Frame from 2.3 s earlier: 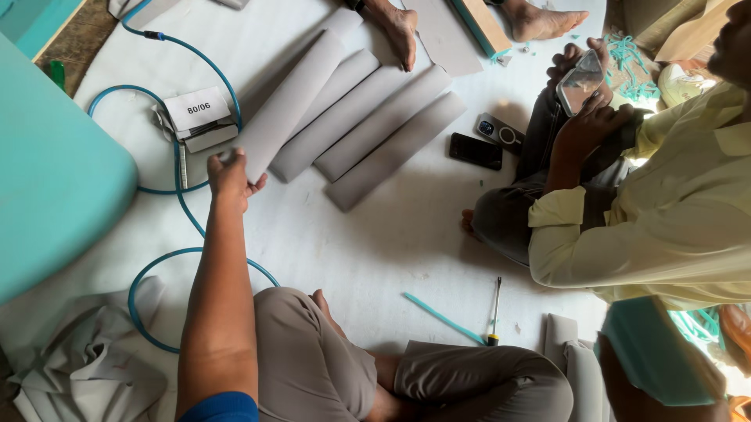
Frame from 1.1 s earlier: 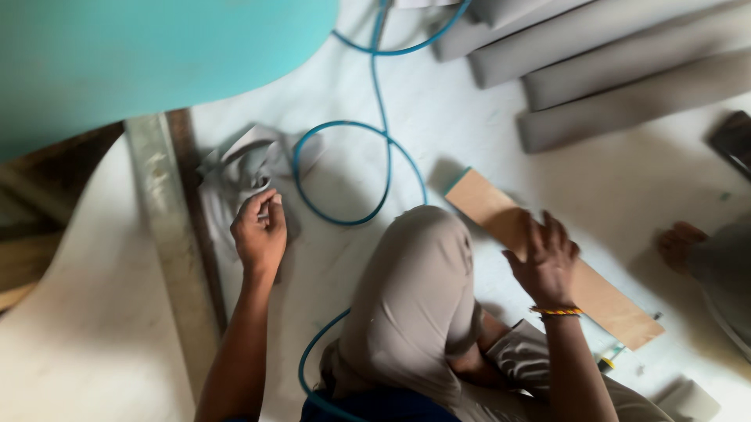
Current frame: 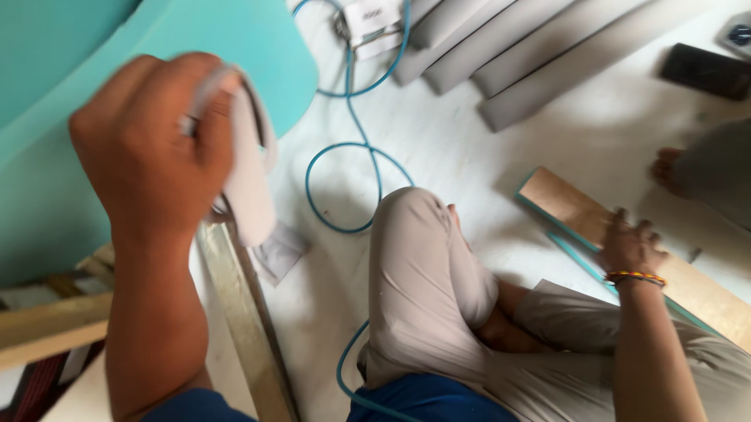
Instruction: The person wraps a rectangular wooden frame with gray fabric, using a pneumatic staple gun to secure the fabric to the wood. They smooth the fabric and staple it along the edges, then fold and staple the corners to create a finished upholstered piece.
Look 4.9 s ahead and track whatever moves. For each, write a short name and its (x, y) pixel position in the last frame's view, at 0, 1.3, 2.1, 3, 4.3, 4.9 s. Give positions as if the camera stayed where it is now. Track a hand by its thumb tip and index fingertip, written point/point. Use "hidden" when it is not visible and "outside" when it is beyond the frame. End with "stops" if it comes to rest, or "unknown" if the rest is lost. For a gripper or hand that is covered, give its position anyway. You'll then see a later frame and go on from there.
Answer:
wooden board with teal foam: (645, 258) (655, 321) (602, 276) (634, 238) (484, 150) (488, 145)
gray fabric strip: (244, 164) (607, 157) (539, 144) (520, 114) (521, 166) (521, 166)
left hand: (208, 79)/(200, 75) (414, 66)/(437, 54) (382, 122)/(386, 110) (389, 119)/(388, 77) (391, 94)/(381, 97) (387, 82)/(380, 82)
right hand: (599, 238)/(622, 209) (636, 199)/(636, 189) (575, 253)/(598, 242) (612, 253)/(643, 207) (581, 213)/(587, 217) (577, 210)/(578, 212)

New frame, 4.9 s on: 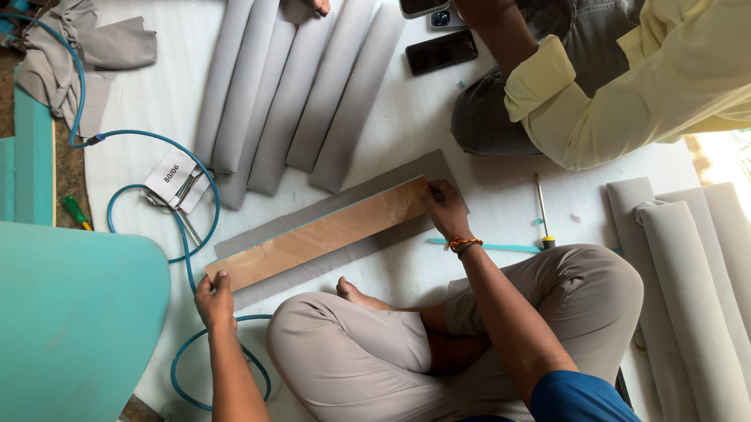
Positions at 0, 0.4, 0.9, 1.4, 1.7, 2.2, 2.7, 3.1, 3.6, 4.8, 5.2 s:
wooden board with teal foam: (319, 237) (308, 249) (307, 244) (299, 245) (305, 237) (297, 236) (269, 236) (309, 239) (309, 235) (322, 241) (321, 241)
left hand: (224, 272)/(223, 273) (209, 290)/(206, 286) (205, 296)/(199, 290) (150, 315)/(152, 292) (156, 310)/(154, 286) (155, 302)/(151, 285) (110, 321)/(107, 300) (211, 293)/(193, 289) (199, 292)/(185, 281) (244, 297)/(226, 294) (245, 297)/(227, 296)
right hand: (422, 191)/(428, 186) (419, 196)/(419, 195) (416, 183)/(419, 191) (448, 177)/(441, 166) (460, 176)/(454, 160) (444, 171)/(430, 161) (449, 179)/(443, 147) (430, 169)/(429, 165) (437, 171)/(432, 170) (424, 182)/(425, 178) (421, 182)/(424, 178)

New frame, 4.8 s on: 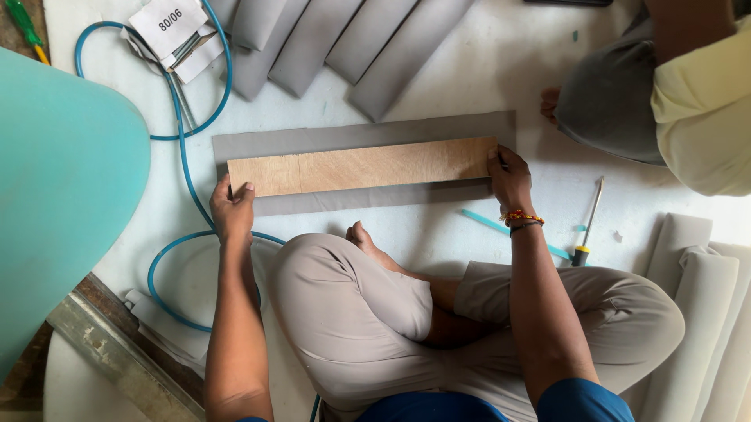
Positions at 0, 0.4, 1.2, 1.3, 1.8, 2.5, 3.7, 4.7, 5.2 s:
wooden board with teal foam: (361, 166) (360, 166) (359, 166) (359, 165) (377, 190) (377, 190) (362, 207) (362, 212) (363, 214)
gray fabric strip: (364, 197) (364, 197) (364, 197) (364, 197) (379, 209) (391, 165) (390, 162) (374, 172) (386, 167)
left hand: (251, 186)/(232, 174) (251, 186)/(231, 176) (252, 189)/(231, 179) (251, 188)/(231, 178) (239, 192)/(226, 183) (259, 171)/(238, 150) (447, 248)/(470, 197) (447, 247)/(473, 194) (455, 234)/(474, 194)
right hand: (491, 151)/(491, 147) (489, 150)/(490, 146) (488, 153)/(491, 147) (486, 153)/(489, 148) (512, 176)/(527, 176) (511, 179)/(525, 182) (512, 196)/(512, 209) (518, 219)/(519, 220) (514, 204)/(519, 206)

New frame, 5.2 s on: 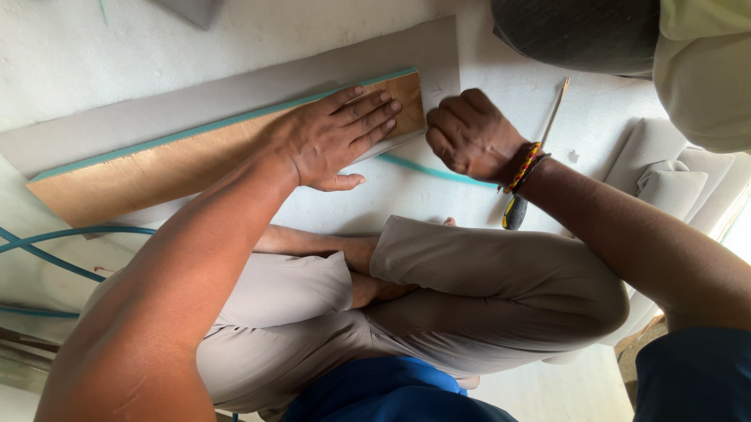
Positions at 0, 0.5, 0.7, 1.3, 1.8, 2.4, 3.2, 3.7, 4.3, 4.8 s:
wooden board with teal foam: (223, 152) (227, 152) (227, 156) (223, 148) (226, 144) (223, 143) (224, 148) (226, 149) (239, 151) (241, 154)
gray fabric strip: (229, 97) (232, 98) (237, 99) (242, 89) (247, 82) (236, 81) (233, 92) (239, 90) (250, 97) (251, 100)
red and gray pneumatic staple gun: hidden hidden hidden hidden hidden hidden (501, 120) (530, 83) (547, 71) (547, 71)
left hand: (362, 176)/(388, 118) (363, 149)/(384, 126) (365, 142)/(385, 124) (359, 129)/(389, 112) (359, 121)/(386, 103) (362, 123)/(393, 106) (360, 130)/(389, 114) (360, 132)/(391, 113) (355, 137)/(396, 128) (361, 133)/(395, 112)
right hand: (440, 135)/(446, 141) (416, 136)/(414, 130) (411, 138)/(423, 133) (468, 115)/(479, 94) (489, 266)/(485, 265) (555, 313)/(558, 292) (513, 168)/(533, 126) (475, 131)/(479, 105) (423, 105)/(430, 98) (447, 110)/(464, 97)

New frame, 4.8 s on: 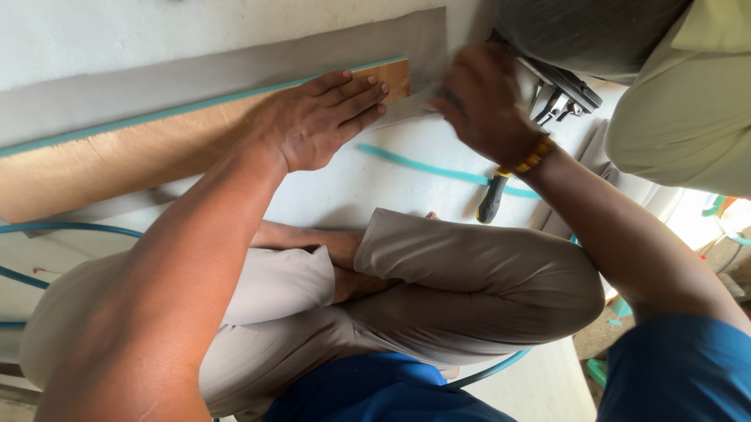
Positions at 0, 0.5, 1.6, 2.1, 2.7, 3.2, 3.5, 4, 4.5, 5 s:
wooden board with teal foam: (205, 138) (197, 138) (192, 134) (191, 135) (194, 138) (200, 137) (206, 136) (203, 128) (193, 129) (196, 129)
gray fabric strip: (217, 76) (203, 77) (196, 71) (200, 76) (205, 84) (211, 89) (218, 87) (215, 79) (202, 77) (205, 78)
red and gray pneumatic staple gun: (546, 84) (501, 102) (507, 93) (519, 100) (519, 100) (519, 100) (519, 100) (509, 101) (439, 97) (418, 100)
right hand: (435, 109)/(454, 99) (513, 143)/(528, 120) (506, 146)/(528, 116) (425, 64)/(426, 55) (382, 50)/(389, 51) (394, 92)/(394, 85) (403, 92)/(402, 89) (483, 149)/(508, 120) (457, 141)/(475, 131) (443, 141)/(454, 124)

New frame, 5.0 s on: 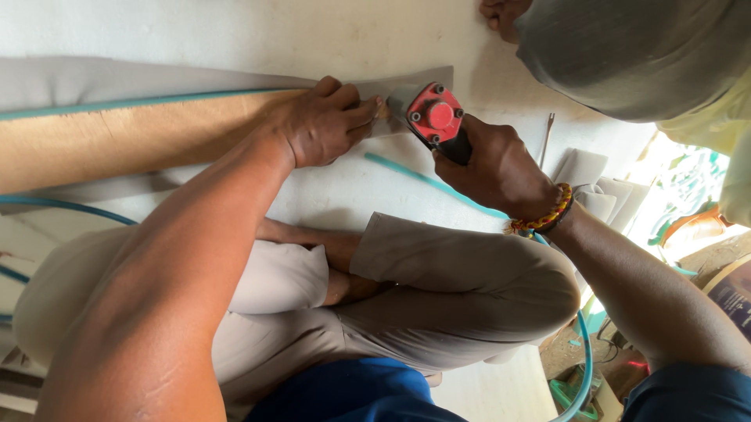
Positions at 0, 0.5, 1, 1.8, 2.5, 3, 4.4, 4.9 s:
wooden board with teal foam: (202, 129) (199, 129) (199, 122) (234, 130) (235, 107) (255, 109) (261, 104) (241, 105)
gray fabric strip: (217, 81) (206, 80) (187, 68) (161, 80) (185, 60) (209, 70) (202, 67) (192, 66)
red and gray pneumatic staple gun: (432, 120) (505, 153) (509, 155) (509, 155) (509, 155) (509, 155) (474, 141) (482, 142)
left hand: (351, 133)/(370, 125) (349, 136)/(366, 124) (346, 135)/(359, 129) (290, 109)/(309, 66) (304, 88)/(349, 53) (311, 108)/(349, 72) (312, 103)/(322, 93) (305, 105)/(325, 92)
right hand: (444, 160)/(455, 145) (489, 207)/(507, 179) (383, 144)/(377, 71) (395, 149)/(390, 80) (413, 102)/(403, 36) (313, 126)/(305, 152) (455, 179)/(480, 166) (489, 195)/(498, 174)

